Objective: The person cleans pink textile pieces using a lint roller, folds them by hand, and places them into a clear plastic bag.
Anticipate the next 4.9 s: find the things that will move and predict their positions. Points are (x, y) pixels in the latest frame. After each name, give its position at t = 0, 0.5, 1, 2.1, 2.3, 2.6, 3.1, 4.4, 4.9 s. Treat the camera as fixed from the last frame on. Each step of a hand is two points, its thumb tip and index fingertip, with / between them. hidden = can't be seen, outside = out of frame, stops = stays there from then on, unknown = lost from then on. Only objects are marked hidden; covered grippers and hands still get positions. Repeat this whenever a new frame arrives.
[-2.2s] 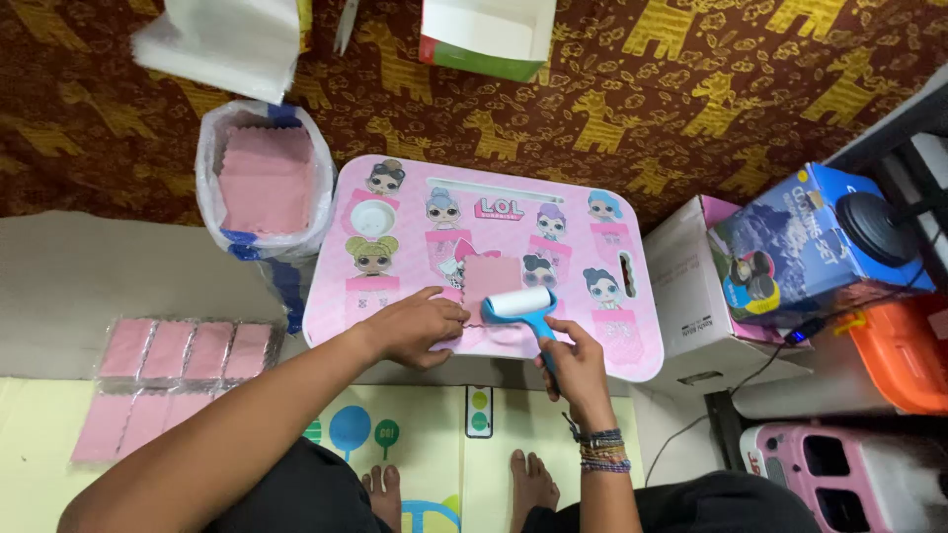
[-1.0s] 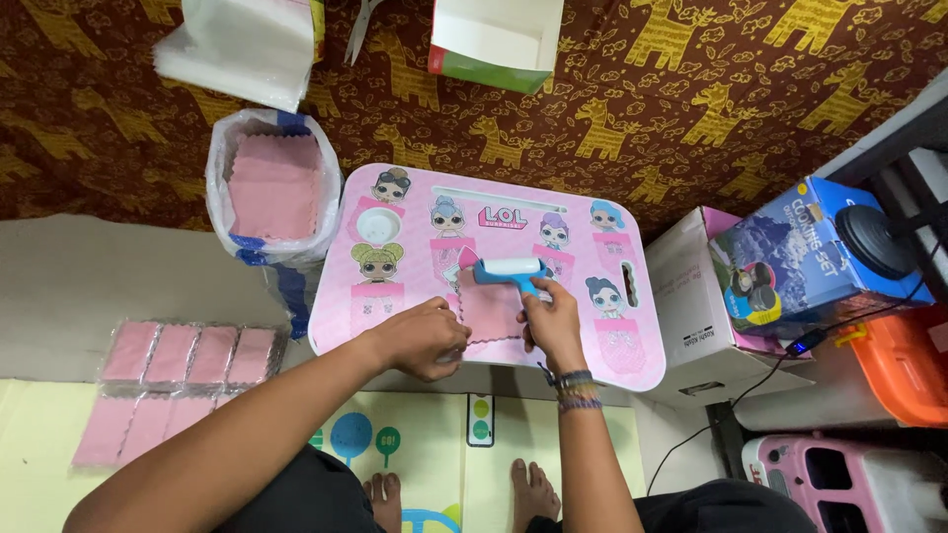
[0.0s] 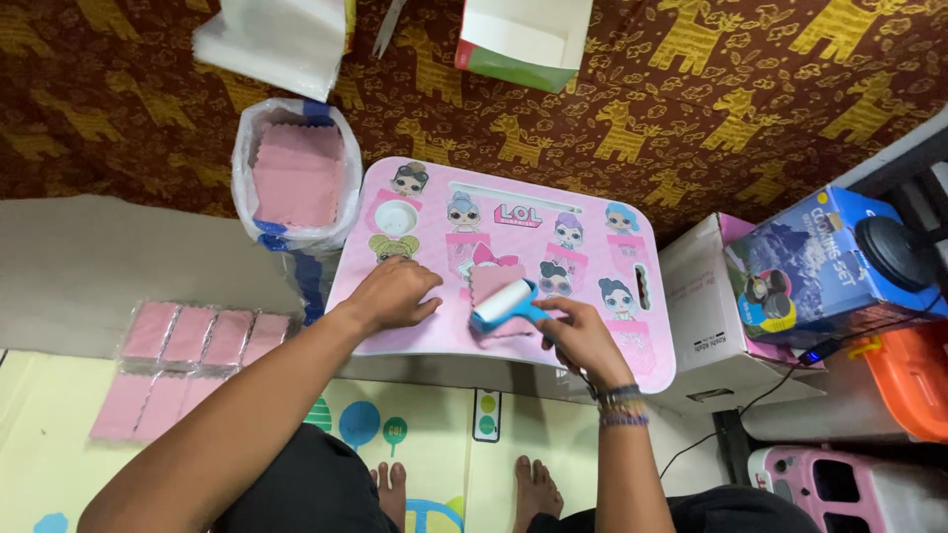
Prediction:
blue lint roller: (514, 308) (489, 284) (526, 331) (500, 297) (511, 329) (542, 338) (521, 276) (503, 319) (484, 295)
left hand: (436, 305)/(435, 290) (432, 298)/(438, 271) (434, 303)/(438, 283) (432, 315)/(434, 302) (436, 315)/(434, 303) (449, 345)/(465, 327) (444, 360)/(457, 347) (424, 298)/(429, 253) (411, 292)/(419, 252)
right hand: (540, 323)/(533, 309) (511, 302)/(504, 284) (555, 353)/(546, 332) (509, 327)/(515, 305) (522, 364)/(525, 339) (559, 364)/(559, 344) (532, 296)/(536, 282) (529, 334)/(519, 318) (511, 317)/(502, 296)

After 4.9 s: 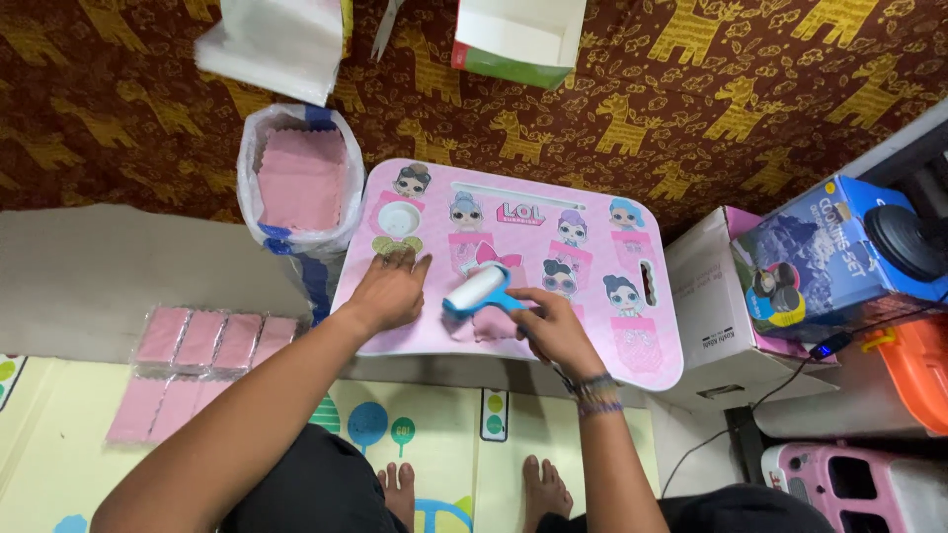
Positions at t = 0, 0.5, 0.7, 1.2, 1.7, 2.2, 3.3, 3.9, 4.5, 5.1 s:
blue lint roller: (487, 295) (499, 281) (489, 271) (534, 311) (519, 292) (521, 298) (554, 360) (616, 96) (513, 87) (520, 80)
left hand: (416, 293)/(423, 254) (415, 296)/(421, 255) (414, 296)/(420, 256) (416, 298)/(422, 259) (419, 298)/(423, 258) (418, 298)/(421, 258) (451, 338)/(460, 295) (433, 333)/(435, 284) (437, 333)/(437, 285) (454, 344)/(468, 299)
right hand: (515, 316)/(506, 296) (524, 299)/(516, 281) (511, 287)/(506, 271) (545, 339)/(550, 319) (531, 315)/(535, 298) (534, 325)/(538, 305) (581, 369)/(564, 382) (598, 150)/(586, 130) (512, 112)/(497, 119) (534, 298)/(529, 274)

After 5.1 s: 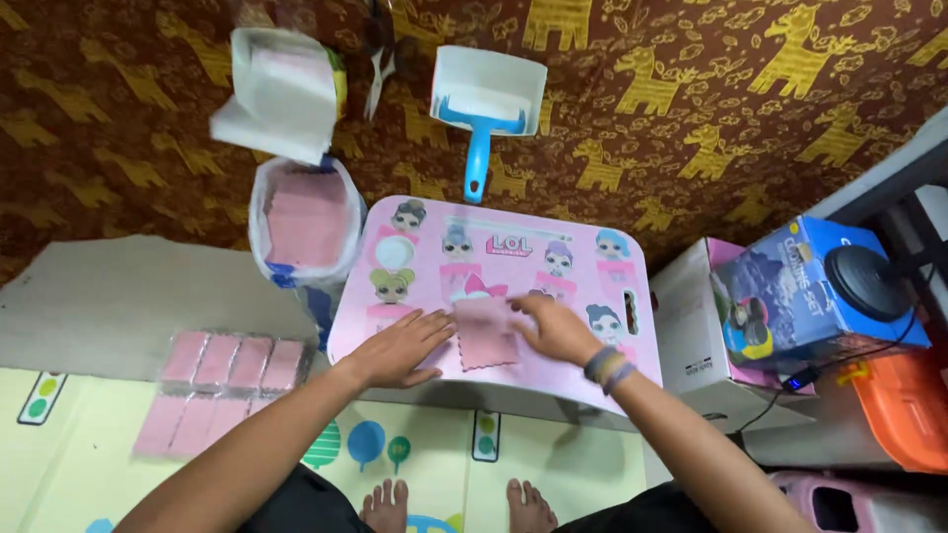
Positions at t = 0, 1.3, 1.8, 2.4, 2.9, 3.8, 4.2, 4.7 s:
left hand: (436, 370)/(451, 326) (472, 350)/(471, 310) (472, 344)/(467, 306) (471, 346)/(468, 309) (469, 346)/(461, 299) (425, 369)/(426, 315) (410, 371)/(401, 340) (400, 387)/(400, 347)
right hand: (513, 327)/(510, 303) (509, 340)/(516, 335) (506, 339)/(516, 316) (505, 335)/(512, 324) (501, 337)/(508, 335) (519, 349)/(527, 315) (531, 362)/(533, 324) (524, 364)/(530, 320)

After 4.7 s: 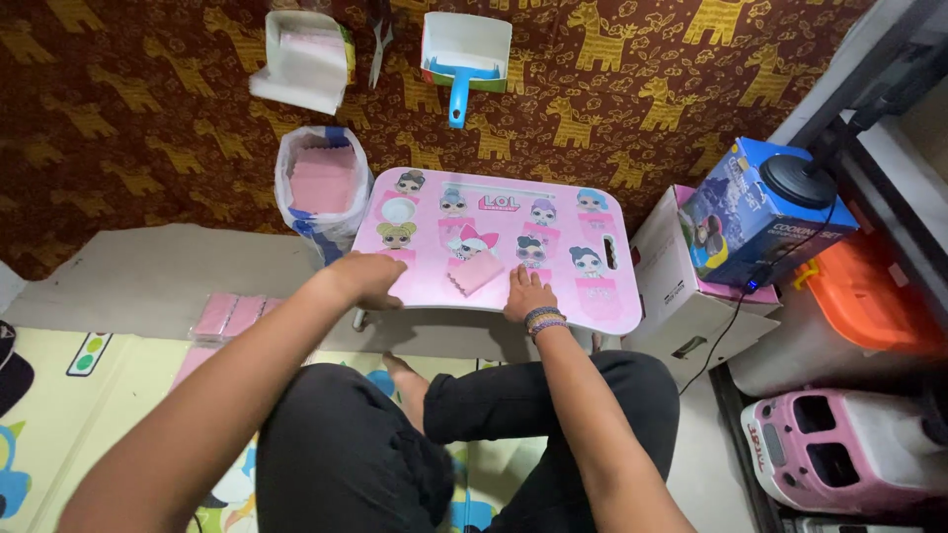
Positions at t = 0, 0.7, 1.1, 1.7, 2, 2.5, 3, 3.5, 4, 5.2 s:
blue lint roller: (462, 81) (462, 81) (462, 81) (462, 81) (462, 81) (462, 81) (462, 81) (454, 112) (490, 160) (474, 246)
pink cloth with zigzag edges: (474, 272) (474, 272) (468, 274) (467, 272) (467, 271) (465, 269) (468, 263) (458, 269) stops
left hand: (397, 309)/(396, 278) (442, 298)/(436, 273) (442, 291)/(434, 270) (442, 291)/(435, 271) (443, 291)/(436, 274) (437, 300)/(445, 278) (460, 319)/(458, 285) (458, 301)/(464, 284) (463, 323)/(456, 291) (460, 316)/(450, 295)
right hand: (511, 306)/(515, 268) (512, 307)/(512, 268) (487, 305)/(473, 271) (482, 308)/(473, 272) (484, 308)/(473, 272) (485, 305)/(472, 279) (492, 252)/(481, 242) (471, 105)/(442, 121) (494, 197)/(500, 168) (491, 264)/(492, 249)

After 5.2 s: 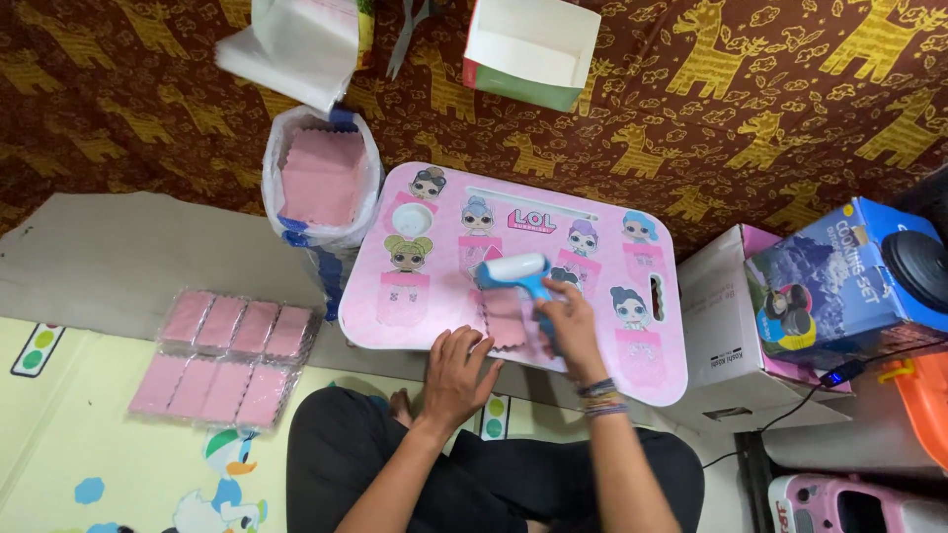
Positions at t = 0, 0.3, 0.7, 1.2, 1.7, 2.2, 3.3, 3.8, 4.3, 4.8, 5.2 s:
blue lint roller: (521, 278) (547, 322) (531, 324) (525, 290) (514, 325) (510, 315) (515, 323) (503, 287) (546, 315) (504, 310) (500, 288)
left hand: (498, 366)/(489, 340) (475, 345)/(461, 325) (468, 349)/(460, 324) (474, 360)/(466, 336) (523, 405)/(518, 365) (522, 401)/(524, 361) (521, 407)/(524, 362) (516, 408)/(521, 363) (473, 398)/(473, 353) (460, 404)/(467, 374) (490, 382)/(478, 331)
right hand: (541, 305)/(542, 283) (588, 342)/(567, 316) (569, 335)/(548, 316) (549, 317)/(544, 285) (523, 355)/(522, 330) (518, 340)/(515, 318) (525, 349)/(523, 326) (510, 310)/(508, 289) (573, 345)/(568, 316) (525, 327)/(522, 308) (514, 314)/(517, 284)

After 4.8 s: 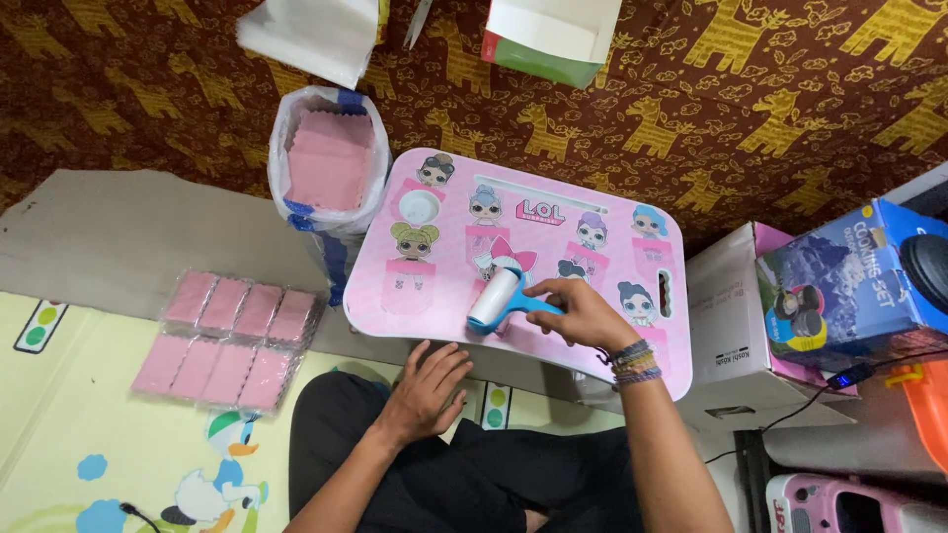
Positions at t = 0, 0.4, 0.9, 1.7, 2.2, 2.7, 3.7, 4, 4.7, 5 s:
blue lint roller: (507, 301) (503, 278) (522, 316) (511, 279) (509, 279) (604, 205) (543, 75) stops
pink cloth with zigzag edges: (487, 305) (491, 309) (507, 293) (499, 308) stops
left hand: (460, 394)/(468, 364) (491, 372)/(480, 321) (527, 393)/(523, 345) (521, 386)/(520, 349) (455, 321)/(445, 297) (440, 307)/(421, 276) (442, 309)/(422, 278) (417, 286)/(414, 265) (319, 79)/(332, 35) (318, 73)/(332, 57)
right hand: (528, 318)/(524, 299) (517, 305)/(520, 275) (532, 341)/(537, 319) (515, 301)/(521, 284) (517, 296)/(507, 302) (614, 209)/(593, 217) (581, 127)/(547, 131) (560, 297)/(567, 287) (567, 315)/(571, 309) (567, 318)/(571, 310)

